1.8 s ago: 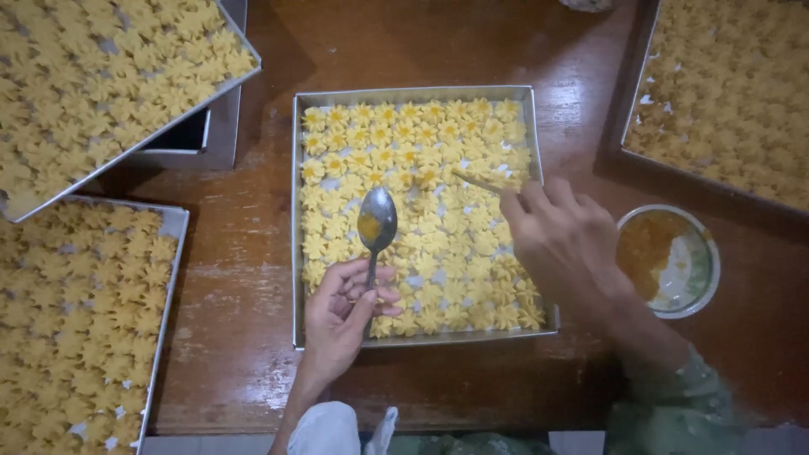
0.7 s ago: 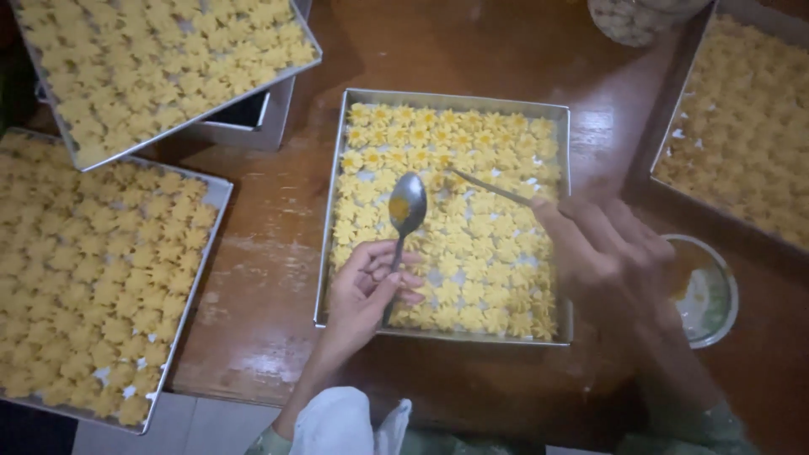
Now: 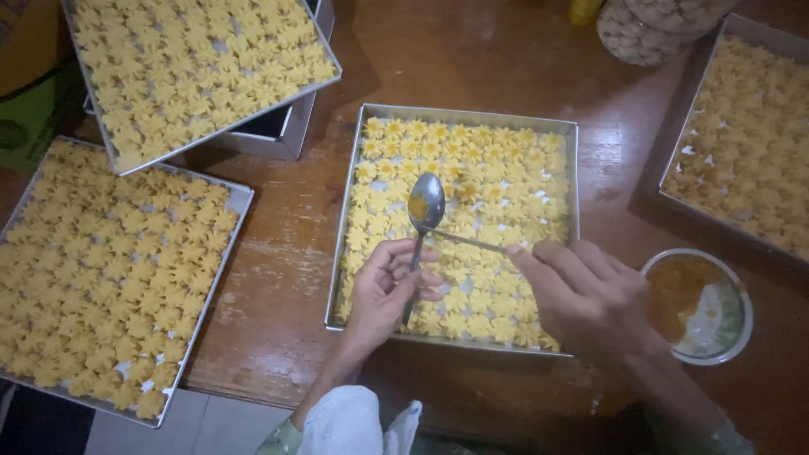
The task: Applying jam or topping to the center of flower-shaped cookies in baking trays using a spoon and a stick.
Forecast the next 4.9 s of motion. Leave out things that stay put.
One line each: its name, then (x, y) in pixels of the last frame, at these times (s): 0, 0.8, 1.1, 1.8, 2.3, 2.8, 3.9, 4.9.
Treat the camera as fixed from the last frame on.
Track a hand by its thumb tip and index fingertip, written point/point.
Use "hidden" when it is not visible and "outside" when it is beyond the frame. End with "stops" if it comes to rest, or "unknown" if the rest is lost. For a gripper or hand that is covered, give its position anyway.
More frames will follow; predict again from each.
small knife: (503, 250) (500, 243) (508, 237) (508, 239) (508, 233) (516, 228) (568, 199) (550, 190)
right hand: (521, 248)/(516, 255) (542, 262)/(513, 246) (546, 257)/(523, 241) (544, 256)/(522, 247) (540, 255)/(523, 241) (543, 245)/(526, 236) (571, 234)/(579, 207) (563, 202)/(557, 191)

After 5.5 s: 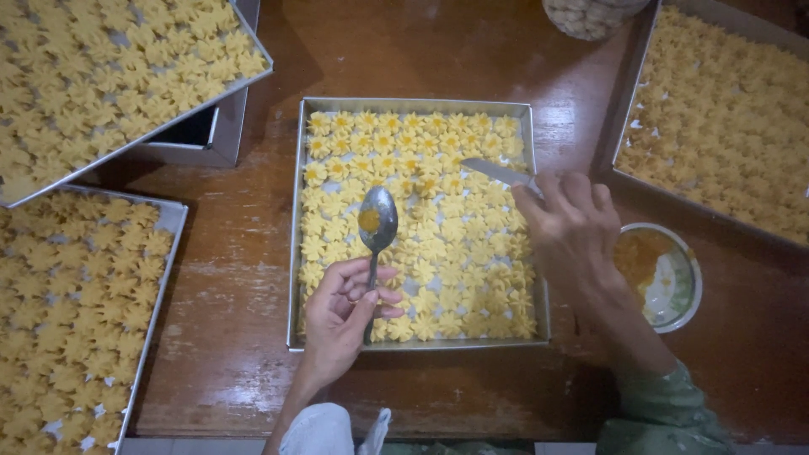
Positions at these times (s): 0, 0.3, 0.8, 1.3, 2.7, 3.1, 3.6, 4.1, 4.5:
metal spoon: (375, 252) (376, 252) (376, 251) (381, 252) (389, 255) (393, 256) (387, 254) (391, 256) (392, 257)
small knife: (520, 179) (519, 176) (521, 174) (484, 250) (481, 244) (479, 245) (485, 241) (483, 238) (486, 229)
left hand: (377, 291)/(376, 265) (377, 291)/(377, 264) (377, 290)/(377, 262) (381, 289)/(383, 263) (385, 289)/(388, 264) (385, 290)/(393, 266) stops
right hand: (529, 191)/(524, 180) (527, 189)/(522, 178) (531, 189)/(525, 175) (531, 254)/(493, 246) (525, 246)/(495, 243) (534, 254)/(491, 241) (530, 248)/(498, 237) (522, 240)/(499, 236) (519, 235)/(502, 225)

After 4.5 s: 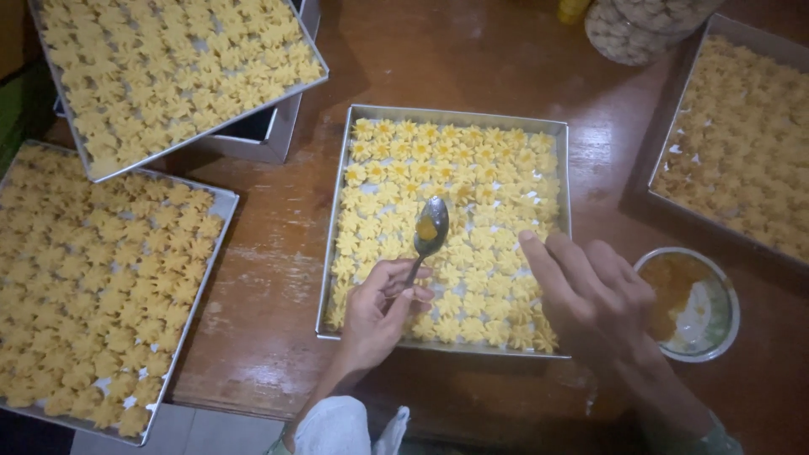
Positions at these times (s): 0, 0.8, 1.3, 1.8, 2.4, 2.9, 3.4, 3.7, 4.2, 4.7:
metal spoon: (422, 257) (405, 253) (383, 243) (366, 235) (361, 233) (364, 235) stops
small knife: (516, 234) (522, 198) (510, 205) (497, 211) (493, 207) (511, 217) (509, 213) stops
left hand: (417, 288)/(422, 267) (405, 286)/(406, 262) (379, 281)/(377, 249) (371, 271)/(368, 247) (366, 270)/(362, 243) (370, 269)/(366, 243) stops
right hand: (548, 242)/(532, 231) (548, 206)/(534, 198) (544, 223)/(523, 211) (525, 215)/(511, 209) (515, 213)/(507, 205) (540, 255)/(516, 219) (525, 232)/(517, 215) (528, 228)/(517, 215) stops

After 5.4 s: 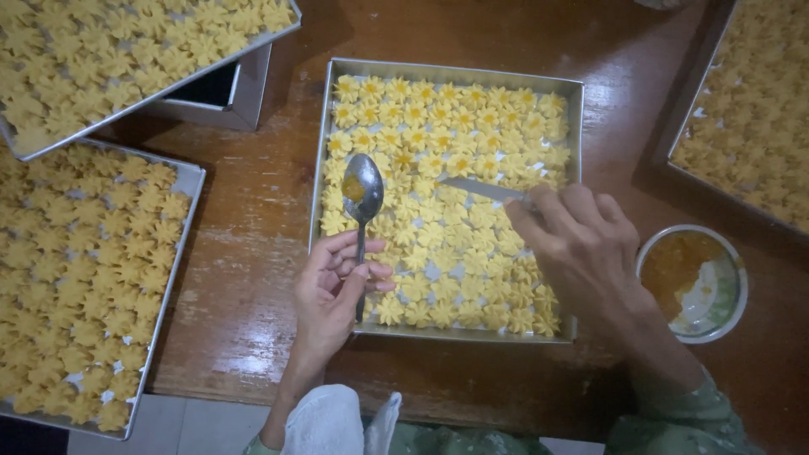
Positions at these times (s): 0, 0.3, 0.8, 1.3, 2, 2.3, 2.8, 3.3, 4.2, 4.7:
metal spoon: (362, 225) (362, 225) (363, 225) (364, 225) (364, 224) (363, 225) (365, 224) (365, 225) (364, 224) (402, 214)
small knife: (512, 196) (507, 193) (509, 188) (508, 191) (503, 192) (502, 193) (501, 194) (501, 191) (506, 189) (548, 219)
left hand: (366, 266)/(360, 231) (365, 267)/(359, 232) (365, 266)/(359, 231) (367, 266)/(362, 232) (368, 266)/(363, 231) (366, 266)/(361, 231) (369, 267)/(362, 232) (368, 267)/(363, 230) (366, 265)/(361, 228) (398, 260)/(403, 228)
right hand: (535, 211)/(524, 211) (527, 201)/(517, 208) (531, 198)/(518, 201) (533, 204)/(517, 205) (521, 204)/(511, 207) (523, 204)/(512, 207) (522, 204)/(511, 210) (518, 199)/(511, 205) (528, 201)/(515, 202) (545, 268)/(561, 211)

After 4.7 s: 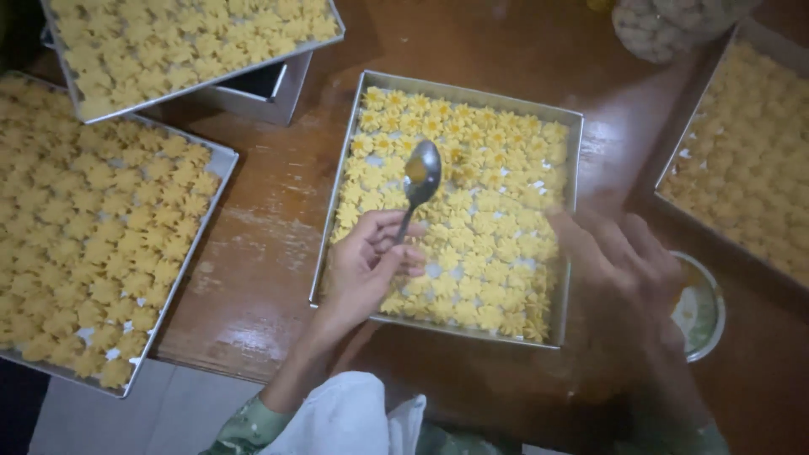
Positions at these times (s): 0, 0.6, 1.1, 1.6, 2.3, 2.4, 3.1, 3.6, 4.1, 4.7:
metal spoon: (413, 205) (435, 218) (434, 218) (434, 222) (437, 225) (438, 225) (441, 227) (434, 230) (416, 228) (419, 229)
small knife: (542, 211) (535, 233) (530, 225) (535, 224) (535, 222) (539, 221) (542, 223) (550, 206) (551, 185) (529, 184)
left hand: (405, 246)/(413, 218) (428, 252)/(434, 230) (425, 255)/(434, 232) (426, 256)/(436, 234) (425, 256)/(435, 236) (425, 256)/(436, 237) (430, 260)/(439, 236) (426, 262)/(433, 242) (410, 262)/(415, 236) (412, 263)/(416, 237)
right hand: (537, 252)/(554, 206) (562, 246)/(549, 235) (579, 238)/(546, 226) (581, 239)/(550, 222) (580, 235)/(552, 221) (577, 228)/(554, 217) (580, 229)/(558, 218) (577, 213)/(565, 205) (566, 197)/(563, 186) (550, 194)/(540, 180)

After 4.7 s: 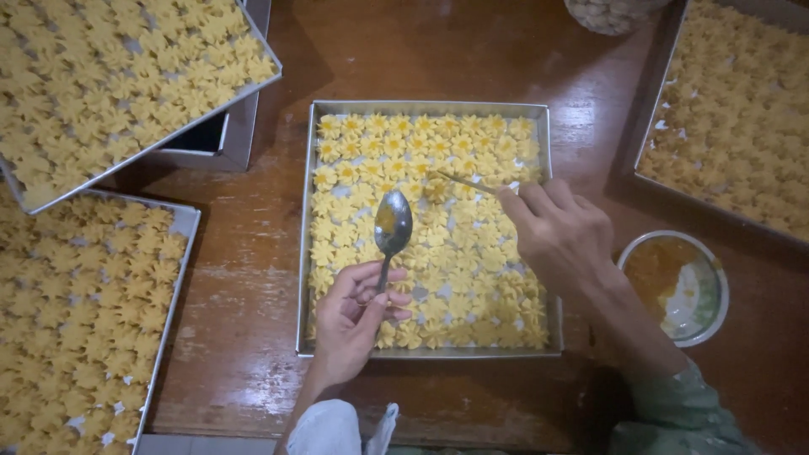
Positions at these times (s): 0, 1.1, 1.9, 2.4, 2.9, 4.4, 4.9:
small knife: (493, 191) (491, 177) (504, 234) (480, 250) (479, 239) (487, 245) (488, 244)
right hand: (517, 198)/(504, 185) (547, 180)/(499, 175) (514, 240)/(517, 233) (506, 251)/(491, 253) (502, 239)/(491, 246) (509, 239)/(498, 248) (539, 241)/(500, 247)

